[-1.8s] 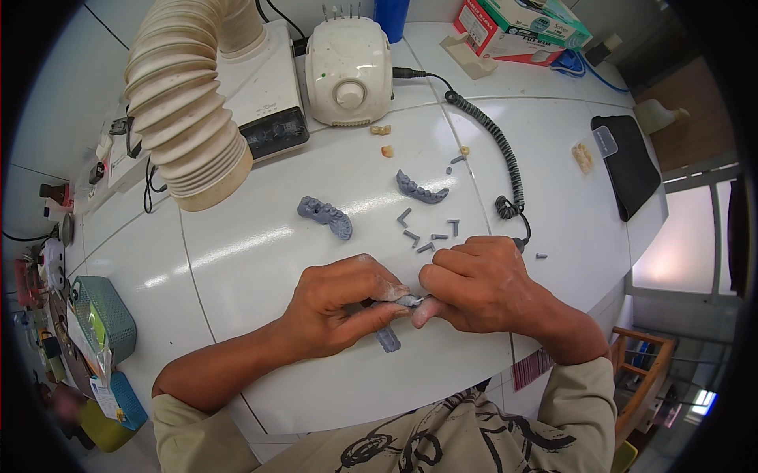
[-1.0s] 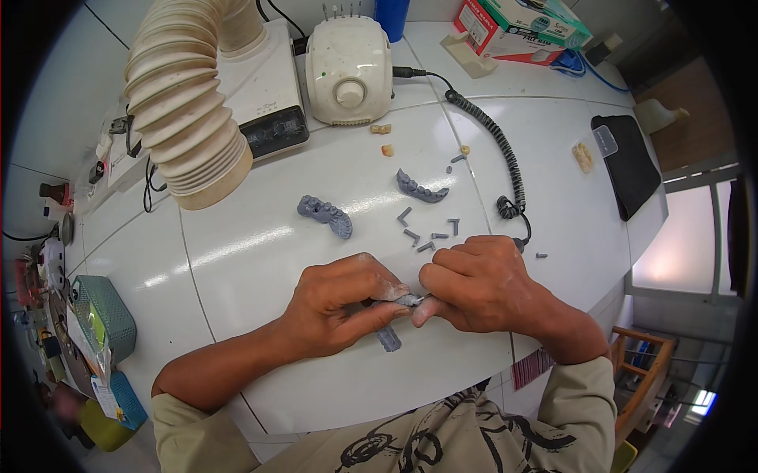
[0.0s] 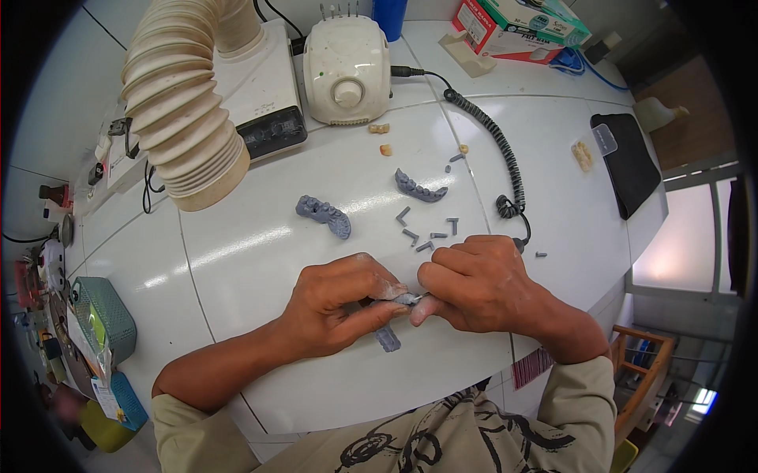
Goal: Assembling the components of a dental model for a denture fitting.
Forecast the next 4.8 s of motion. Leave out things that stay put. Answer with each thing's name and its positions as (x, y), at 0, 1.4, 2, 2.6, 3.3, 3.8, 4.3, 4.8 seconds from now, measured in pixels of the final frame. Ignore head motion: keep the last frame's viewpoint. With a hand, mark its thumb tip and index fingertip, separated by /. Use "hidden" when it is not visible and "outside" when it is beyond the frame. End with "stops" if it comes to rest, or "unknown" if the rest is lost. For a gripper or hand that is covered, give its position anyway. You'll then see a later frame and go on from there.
grey-blue dental arch model: (390, 311) (394, 314) (387, 286) (385, 296) stops
rotary dental handpiece with coiled cord: (470, 272) (478, 262) (480, 256) (471, 269) stops
left hand: (395, 314)/(394, 299) (389, 307)/(392, 286) (391, 321)/(414, 264) (394, 316)/(404, 284) (391, 318)/(401, 289) stops
right hand: (406, 318)/(443, 287) (414, 311)/(451, 275) (414, 301)/(452, 268) (406, 320)/(442, 284) stops

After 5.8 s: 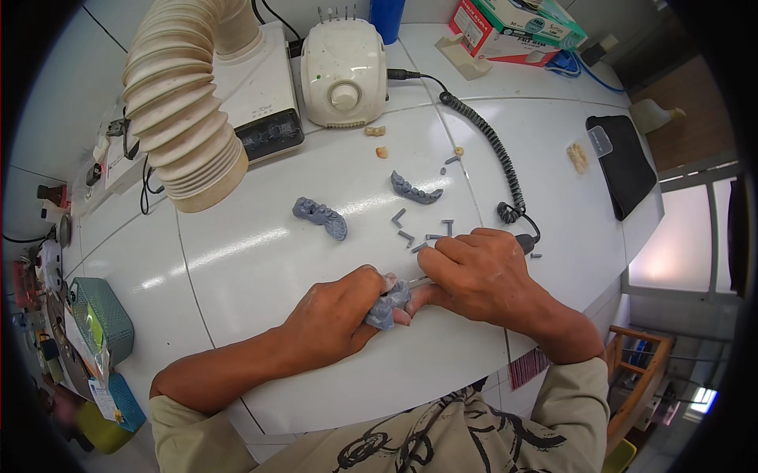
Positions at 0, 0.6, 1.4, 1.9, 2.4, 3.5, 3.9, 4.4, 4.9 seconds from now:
left hand: (394, 321)/(382, 288) (382, 316)/(379, 293) (382, 316)/(382, 287) (379, 317)/(383, 286) (383, 316)/(381, 290) (386, 320)/(381, 287) (388, 319)/(380, 287) (385, 320)/(382, 285) (392, 321)/(378, 291)

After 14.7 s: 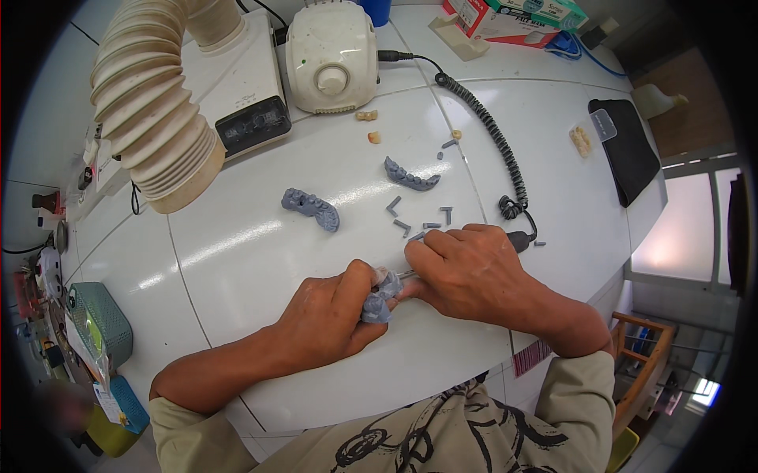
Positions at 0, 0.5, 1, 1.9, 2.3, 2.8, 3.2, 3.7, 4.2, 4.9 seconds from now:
grey-blue dental arch model: (380, 298) (379, 300) (379, 300) (379, 301) (379, 301) (378, 301) (379, 301) (355, 268) (353, 246) (336, 238)
rotary dental handpiece with coiled cord: (464, 258) (464, 259) (464, 259) (464, 260) (463, 259) (463, 259) (464, 259) (476, 234) (479, 197) (482, 210)
left hand: (381, 319)/(369, 283) (379, 321)/(368, 284) (381, 323)/(368, 286) (380, 321)/(369, 284) (375, 318)/(366, 284) (377, 316)/(367, 286) (377, 315)/(367, 285) (368, 277)/(375, 251) (361, 255)/(356, 238) (346, 244)/(346, 217)
right hand: (402, 293)/(430, 263) (400, 291)/(431, 265) (400, 292)/(430, 265) (402, 297)/(430, 265) (401, 296)/(429, 264) (400, 292)/(427, 265) (402, 294)/(431, 265) (408, 280)/(441, 236) (406, 220)/(444, 201) (417, 243)/(450, 216)

